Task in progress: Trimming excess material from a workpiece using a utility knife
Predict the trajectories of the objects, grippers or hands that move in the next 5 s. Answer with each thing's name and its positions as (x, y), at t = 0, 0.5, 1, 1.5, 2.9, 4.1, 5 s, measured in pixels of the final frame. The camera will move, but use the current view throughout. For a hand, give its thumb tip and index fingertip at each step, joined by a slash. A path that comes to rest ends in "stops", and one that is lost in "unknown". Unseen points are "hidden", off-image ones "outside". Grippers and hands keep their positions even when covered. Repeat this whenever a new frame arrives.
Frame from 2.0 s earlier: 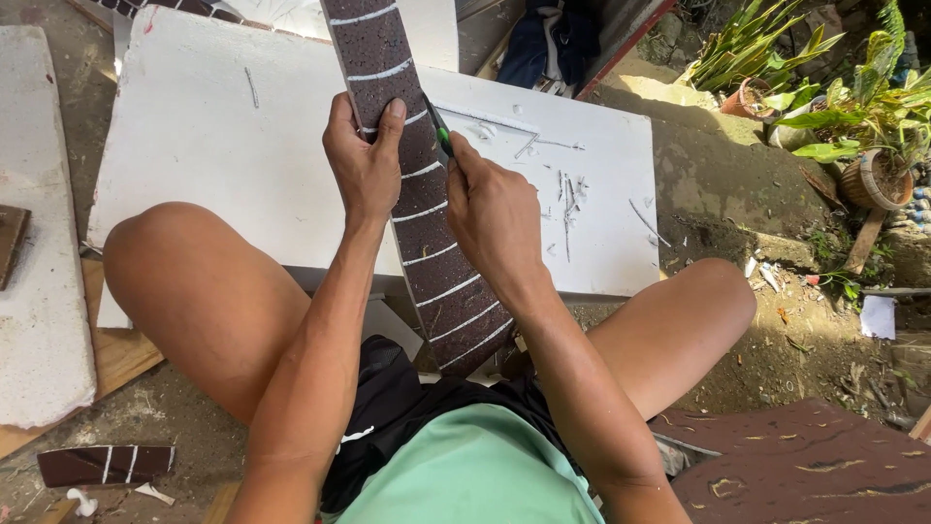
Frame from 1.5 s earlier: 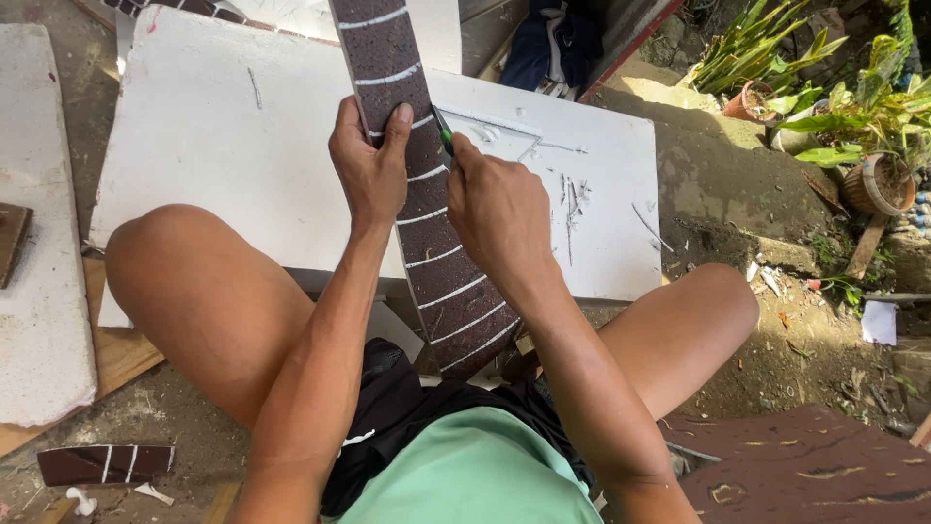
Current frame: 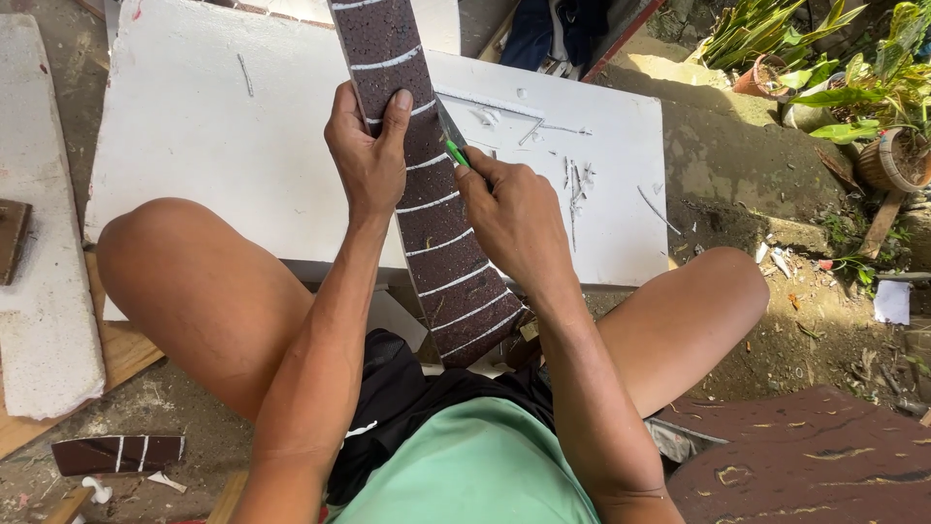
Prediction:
curved brown strip with white lines: (420, 178) (423, 176) (409, 182) (402, 177) (396, 179) (403, 183) (391, 174)
green-handled utility knife: (455, 151) (462, 122) (477, 117) (424, 101) (414, 98) (431, 121) (469, 74)
left hand: (405, 98)/(397, 92) (408, 103)/(399, 96) (387, 91)/(378, 74) (372, 80)/(367, 76) (372, 82)/(369, 80) (368, 79)/(369, 80) (358, 77)/(338, 51)
right hand: (461, 170)/(461, 160) (471, 139)/(464, 131) (483, 145)/(491, 107) (436, 132)/(434, 91) (430, 115)/(427, 117) (438, 137)/(433, 130) (476, 89)/(474, 89)

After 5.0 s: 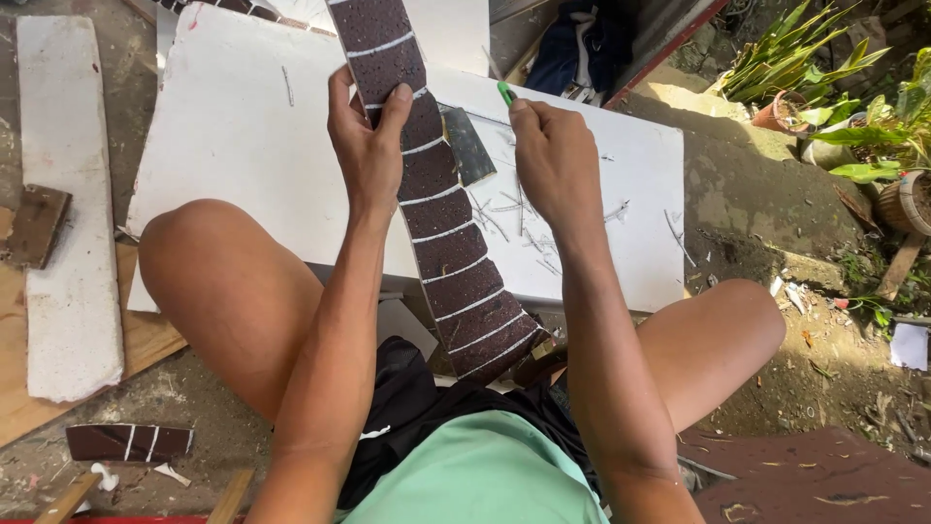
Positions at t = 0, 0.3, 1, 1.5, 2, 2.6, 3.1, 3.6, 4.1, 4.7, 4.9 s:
green-handled utility knife: (506, 95) (471, 67) (420, 75) (413, 71) (420, 72) (437, 115) (436, 115) (429, 92) (466, 52) (440, 41) (432, 54)
left hand: (402, 93)/(385, 68) (394, 77)/(385, 71) (365, 56)/(371, 59) (369, 59)/(374, 59) stops
right hand: (513, 109)/(509, 109) (479, 96)/(483, 58) (432, 102)/(430, 62) (426, 95)/(423, 72) (445, 91)/(442, 105) (466, 124)/(442, 102) (468, 118)/(437, 101) (462, 96)/(430, 80) (459, 76)/(455, 63) (438, 54)/(430, 56) (444, 74)/(446, 40)

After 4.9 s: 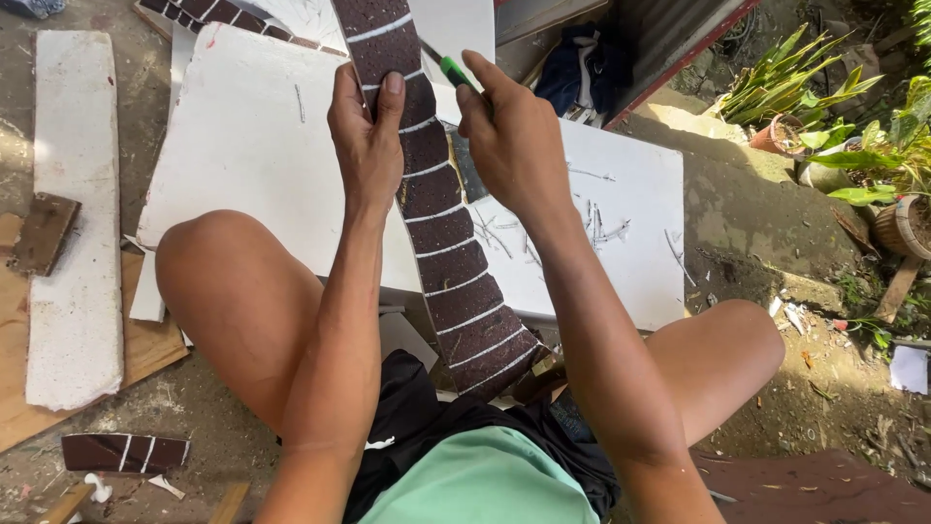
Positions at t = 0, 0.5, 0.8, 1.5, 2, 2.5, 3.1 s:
curved brown strip with white lines: (431, 196) (432, 193) (431, 195) (430, 199) (432, 201) (428, 198) (435, 172)
green-handled utility knife: (454, 73) (447, 75) (443, 82) (454, 103) (511, 84) (456, 137) (513, 117)
left hand: (396, 82)/(397, 72) (399, 83)/(400, 79) (400, 82)/(400, 71) (400, 87)/(401, 76) (396, 84)/(398, 78) (388, 78)/(391, 74) (440, 25)/(437, 1)
right hand: (465, 93)/(467, 60) (465, 96)/(464, 97) (464, 103)/(464, 110) (473, 114)/(465, 101) (510, 109)/(506, 92) (457, 160)/(443, 142) (520, 146)/(522, 107)

